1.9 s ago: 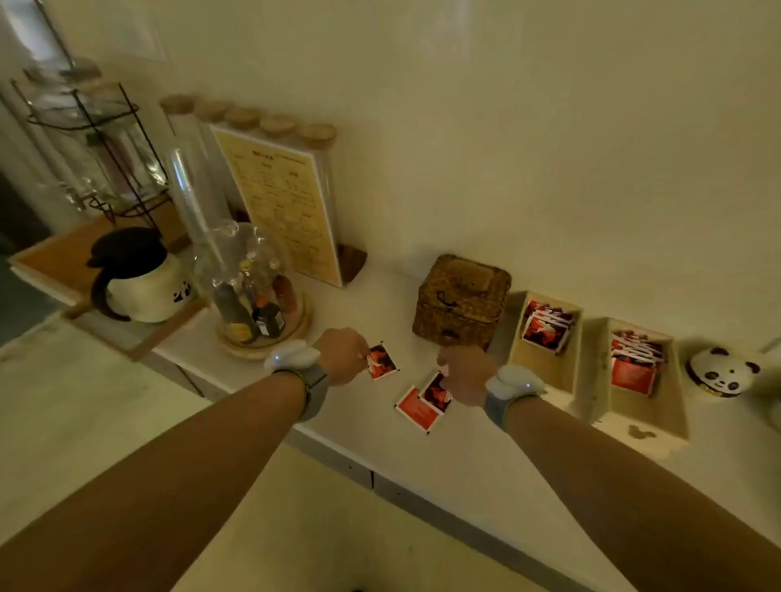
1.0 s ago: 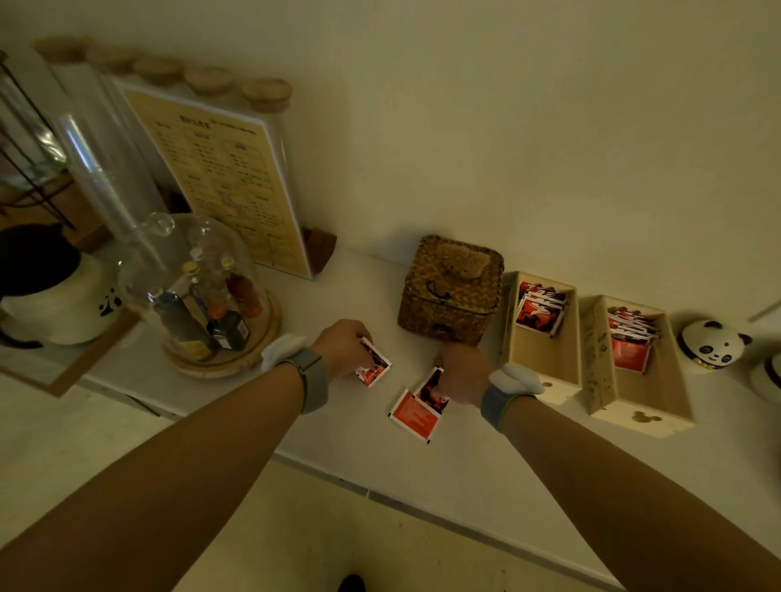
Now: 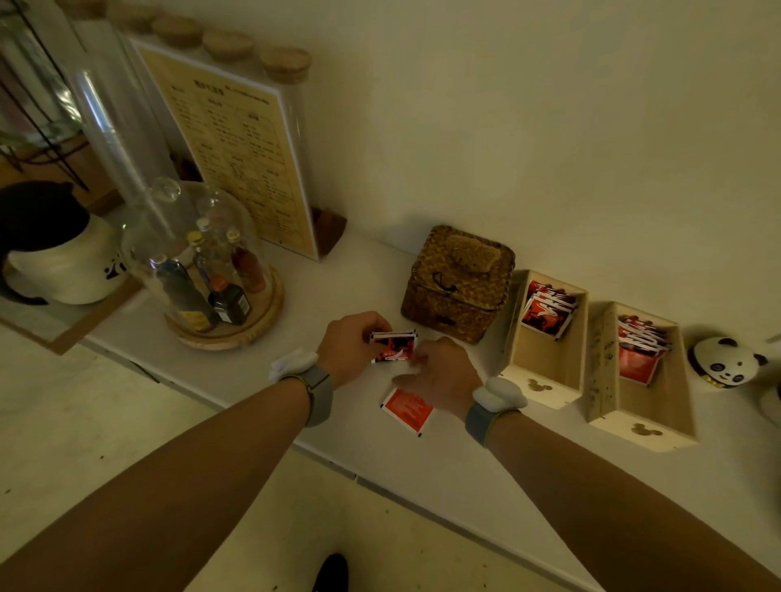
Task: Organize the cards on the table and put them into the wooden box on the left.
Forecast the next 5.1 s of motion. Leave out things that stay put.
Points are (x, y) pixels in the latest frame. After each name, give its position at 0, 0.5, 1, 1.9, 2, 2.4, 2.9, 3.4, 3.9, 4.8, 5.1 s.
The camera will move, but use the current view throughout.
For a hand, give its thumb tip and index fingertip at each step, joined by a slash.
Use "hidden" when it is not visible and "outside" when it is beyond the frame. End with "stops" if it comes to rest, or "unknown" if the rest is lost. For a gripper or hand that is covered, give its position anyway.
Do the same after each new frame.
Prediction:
red and black card packet: (392, 345) (391, 349) (393, 353) (396, 352) (395, 352) (401, 323) (532, 303) (568, 315) (554, 317) hidden hidden
red card packet: (408, 408) (414, 382) hidden hidden hidden hidden hidden hidden hidden hidden hidden
left hand: (381, 346)/(387, 335) (379, 352)/(386, 343) (376, 350)/(388, 346) (378, 357)/(384, 344) (381, 356)/(386, 344) (390, 327)/(394, 312) (512, 301)/(526, 290) (547, 297)/(551, 299) (529, 293)/(538, 304) (558, 314)/(552, 313) (613, 350)/(606, 348)
right hand: (395, 375)/(414, 361) (405, 382)/(413, 360) (403, 365)/(406, 369) (406, 357)/(407, 341) (405, 357)/(404, 345) (413, 328)/(414, 318) (543, 309)/(546, 297) (576, 320)/(575, 304) (562, 319)/(558, 316) (592, 327)/(602, 305) (658, 385)/(668, 363)

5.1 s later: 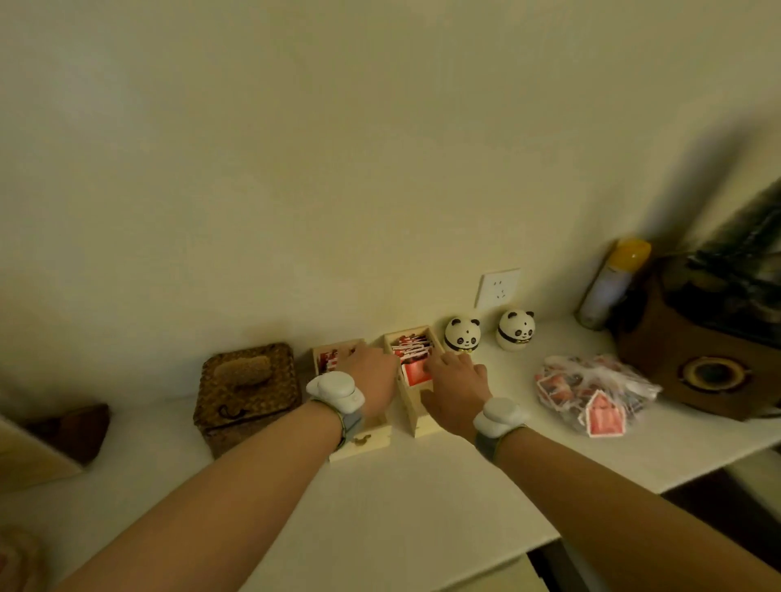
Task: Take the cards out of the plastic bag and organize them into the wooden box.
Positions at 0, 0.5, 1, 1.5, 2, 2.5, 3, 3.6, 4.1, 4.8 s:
clear plastic bag of red cards: (594, 392) (594, 392) (585, 404) (582, 413) (535, 439) (543, 440) (547, 441) (552, 451) (547, 449) (547, 439)
left hand: (389, 380)/(386, 379) (513, 393)/(509, 382) (580, 371)/(571, 365) (589, 381)/(589, 377) (539, 400)/(540, 399) (544, 418)/(544, 395) (525, 401)/(523, 380) (569, 404)/(558, 400) (518, 395)/(515, 403) (522, 438)/(528, 364)
right hand: (424, 387)/(424, 366) (566, 409)/(568, 387) (641, 381)/(621, 361) (621, 382)/(608, 378) (572, 401)/(566, 406) (599, 432)/(585, 392) (651, 434)/(616, 421) (572, 408)/(581, 436) (569, 412)/(553, 404) (584, 409)/(602, 409)

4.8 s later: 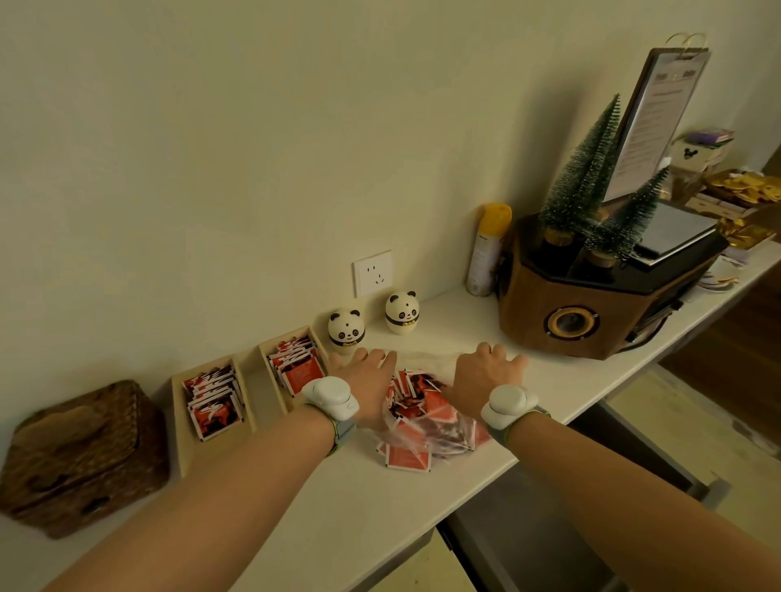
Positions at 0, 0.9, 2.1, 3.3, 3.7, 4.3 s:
stack of red card packets: hidden hidden (430, 393) (434, 359) (401, 358) (277, 423)
left hand: (393, 426)/(395, 348) (407, 449)/(402, 362) (419, 412)/(418, 397) (395, 353)/(406, 345) (357, 348)/(368, 338) (242, 417)/(260, 405)
right hand: (449, 383)/(467, 378) (475, 427)/(471, 386) (448, 427)/(426, 382) (446, 361)/(447, 348) (411, 358)/(414, 348) (268, 425)/(276, 396)

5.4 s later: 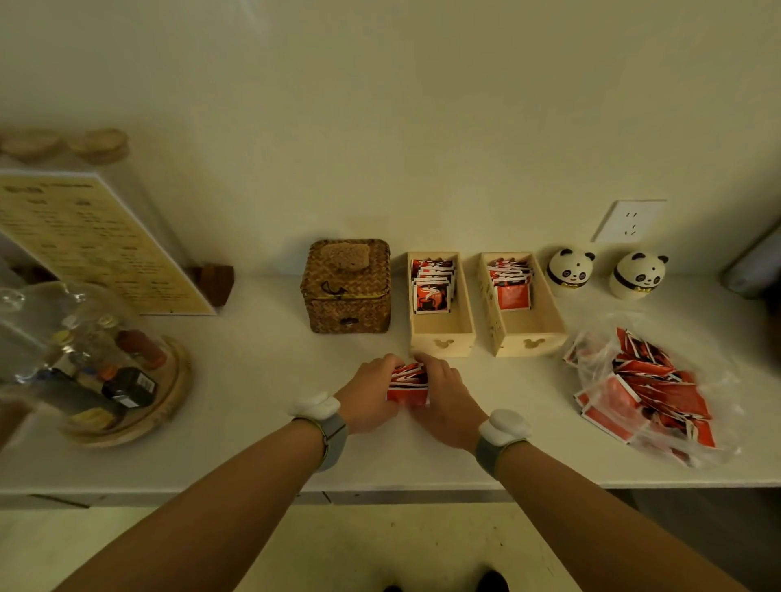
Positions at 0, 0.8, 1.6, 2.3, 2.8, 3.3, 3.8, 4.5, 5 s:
stack of red card packets: (408, 383) (407, 389) (424, 356) (445, 298) (438, 308) (445, 303) (438, 307) stops
left hand: (402, 399)/(404, 370) (407, 404)/(397, 383) (423, 370)/(418, 345) (449, 301)/(438, 288) (432, 296)/(428, 285) (441, 293)/(434, 276) (522, 311)/(519, 297) (651, 363)/(644, 358) (665, 406)/(653, 377)
right hand: (405, 396)/(415, 351) (405, 394)/(410, 373) (424, 368)/(424, 343) (448, 299)/(444, 285) (444, 300)/(434, 282) (455, 291)/(453, 278) (558, 310)/(554, 304) (659, 376)/(638, 364) (684, 385)/(650, 365)

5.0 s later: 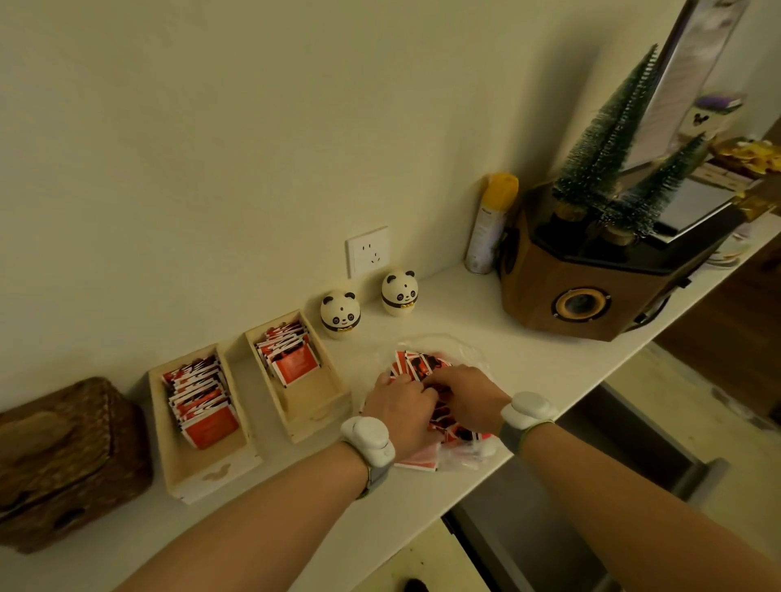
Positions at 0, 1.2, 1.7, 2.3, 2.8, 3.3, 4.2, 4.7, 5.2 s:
stack of red card packets: (436, 391) (418, 388) (401, 363) (334, 386) (195, 558) (188, 575) (185, 581) (186, 583) (187, 573)
left hand: (441, 422)/(428, 394) (401, 384)/(405, 383) (386, 366)/(384, 363) (320, 401)/(313, 374) outside/(172, 570) outside/(159, 587) outside/(158, 583) outside/(163, 581) outside/(167, 573)
right hand: (449, 393)/(423, 383) (427, 373)/(418, 368) (397, 361)/(396, 356) (332, 406)/(323, 379) outside/(167, 562) outside/(188, 534) outside/(171, 552) outside/(169, 552) outside/(174, 558)

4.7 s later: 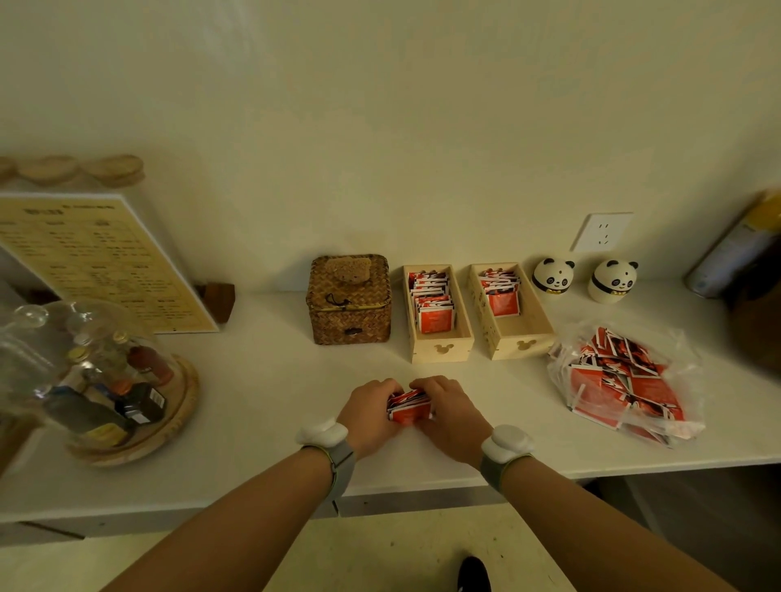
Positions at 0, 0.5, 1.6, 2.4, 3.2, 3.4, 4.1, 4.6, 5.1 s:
stack of red card packets: (409, 406) (412, 400) (440, 323) stops
left hand: (409, 415)/(403, 393) (416, 410)/(409, 389) (436, 316)/(437, 303) (440, 308)/(437, 299) (581, 349)/(581, 341) (611, 340)/(615, 333) (621, 370)/(606, 342) (608, 345)/(608, 326) (595, 334)/(601, 321)
right hand: (411, 408)/(411, 378) (415, 406)/(413, 383) (447, 323)/(436, 302) (456, 305)/(451, 295) (632, 357)/(620, 352) (656, 362)/(640, 354) (635, 353)/(622, 340) (643, 337)/(628, 327) (646, 334)/(632, 325)

